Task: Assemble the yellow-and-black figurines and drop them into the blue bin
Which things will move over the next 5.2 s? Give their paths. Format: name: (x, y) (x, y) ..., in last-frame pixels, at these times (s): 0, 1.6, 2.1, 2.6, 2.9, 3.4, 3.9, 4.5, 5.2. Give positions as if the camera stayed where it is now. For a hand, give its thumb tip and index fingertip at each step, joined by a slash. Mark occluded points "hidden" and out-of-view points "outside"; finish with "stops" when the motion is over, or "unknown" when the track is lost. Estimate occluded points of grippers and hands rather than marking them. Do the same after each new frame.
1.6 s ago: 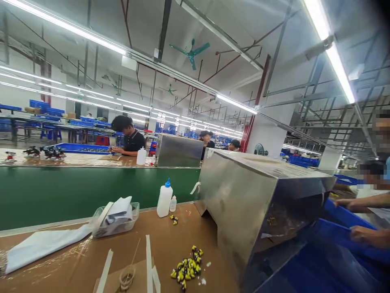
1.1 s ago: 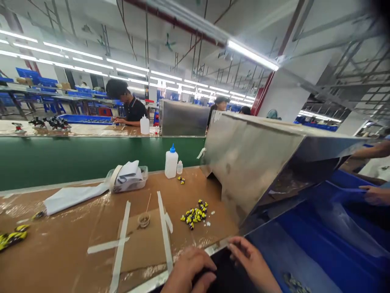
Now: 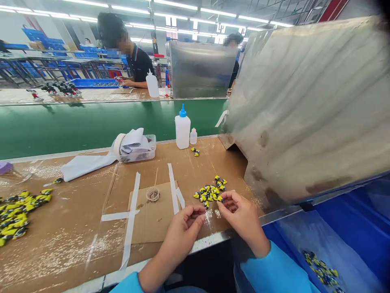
yellow-and-black figurine: (219, 199) hidden hidden (205, 213) (203, 216) (201, 216) hidden hidden hidden
yellow-and-black figurine: hidden hidden hidden hidden hidden hidden hidden (215, 201) (205, 214)

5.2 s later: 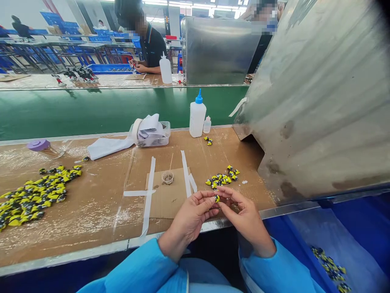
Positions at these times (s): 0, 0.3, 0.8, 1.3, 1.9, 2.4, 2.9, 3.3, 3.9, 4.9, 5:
yellow-and-black figurine: hidden hidden (218, 191) (217, 193) (217, 196) (217, 200) (218, 203) (215, 208) hidden hidden hidden
bunch of yellow-and-black figurines: hidden hidden hidden hidden hidden (207, 212) (207, 213) (207, 215) (197, 197) (203, 202) (202, 202)
yellow-and-black figurine: hidden hidden hidden hidden hidden hidden hidden hidden (220, 188) (218, 200) (218, 200)
left hand: (216, 199)/(216, 195) (217, 201)/(213, 195) (216, 200)/(215, 193) (210, 195)/(207, 193) (217, 199)/(216, 197) (218, 198)/(218, 207) (218, 203)/(219, 208) (218, 201)/(220, 209) (212, 194)/(208, 196) (218, 202)/(215, 199) (218, 202)/(214, 200)
right hand: (221, 203)/(217, 188) (221, 203)/(220, 187) (229, 195)/(227, 186) (218, 197)/(219, 193) (218, 202)/(217, 196) (216, 206)/(216, 201) (217, 208)/(215, 203) (217, 213)/(216, 206) (224, 192)/(222, 189) (222, 201)/(218, 198) (223, 202)/(218, 198)

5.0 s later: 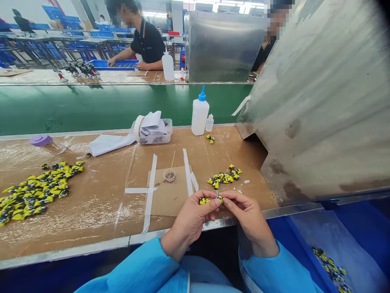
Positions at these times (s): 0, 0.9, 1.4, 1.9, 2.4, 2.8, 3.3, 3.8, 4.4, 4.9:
bunch of yellow-and-black figurines: (204, 201) (210, 206) (210, 205) (216, 214) (217, 211) (250, 203) (361, 258) (330, 251) hidden hidden
yellow-and-black figurine: hidden (239, 170) (237, 181) (225, 202) (227, 203) hidden hidden hidden hidden hidden
left hand: (221, 201)/(216, 199) (218, 195)/(215, 197) (220, 196)/(217, 197) (226, 205)/(223, 203) (230, 207)/(226, 200) (259, 208)/(263, 200) (265, 223)/(272, 213) (258, 226)/(260, 217) (255, 231)/(258, 225) (249, 229)/(253, 228)
right hand: (225, 201)/(220, 197) (244, 174)/(241, 167) (237, 184)/(237, 181) (229, 202)/(224, 196) (233, 202)/(227, 197) (253, 194)/(236, 186) (360, 242)/(360, 241) (334, 232)/(328, 230) (308, 260)/(308, 255) (304, 269)/(307, 256)

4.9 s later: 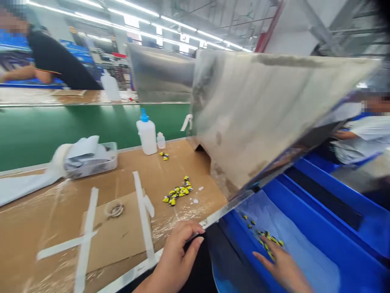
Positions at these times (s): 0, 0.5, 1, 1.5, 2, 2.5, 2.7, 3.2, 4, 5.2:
yellow-and-black figurine: hidden (181, 183) (160, 204) (146, 226) (148, 226) (150, 225) (148, 224) (152, 222) (157, 171) (157, 173)
left hand: (199, 238)/(203, 235) (176, 234)/(181, 226) (160, 214)/(162, 210) (159, 222)/(164, 215) (159, 220)/(165, 221) (160, 219)/(165, 221) (158, 219)/(165, 219) (159, 220)/(164, 215) (154, 218)/(155, 218) (163, 224)/(163, 219)
right hand: (255, 251)/(256, 237) (186, 181)/(188, 179) (170, 204)/(167, 200) (166, 224)/(160, 219) (163, 227)/(161, 219) (164, 225)/(163, 220) (162, 225)/(161, 220) (164, 226)/(160, 221) (163, 175)/(164, 172) (166, 225)/(158, 223)

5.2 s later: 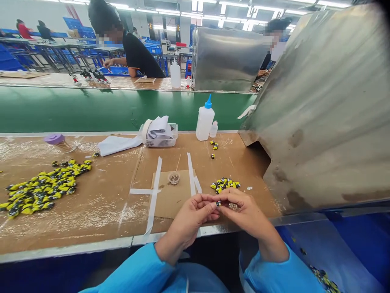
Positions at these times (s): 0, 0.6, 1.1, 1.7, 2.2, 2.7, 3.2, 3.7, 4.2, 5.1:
yellow-and-black figurine: (218, 203) (217, 202) (218, 207) (212, 207) (207, 207) (207, 208) (209, 216) (210, 217) (215, 209) (204, 207)
yellow-and-black figurine: hidden hidden hidden (234, 191) (222, 202) (222, 204) (219, 203) (220, 204) hidden hidden
yellow-and-black figurine: hidden hidden hidden hidden (234, 187) (234, 187) (234, 187) (234, 187) (235, 186) (219, 204)
right hand: (220, 207)/(212, 202) (221, 206)/(216, 197) (226, 206)/(219, 196) (236, 194)/(232, 188) (226, 205)/(220, 198) (226, 205)/(219, 200) (225, 202)/(220, 198) (224, 203)/(222, 204) (237, 191)/(236, 190) (225, 208)/(220, 205)

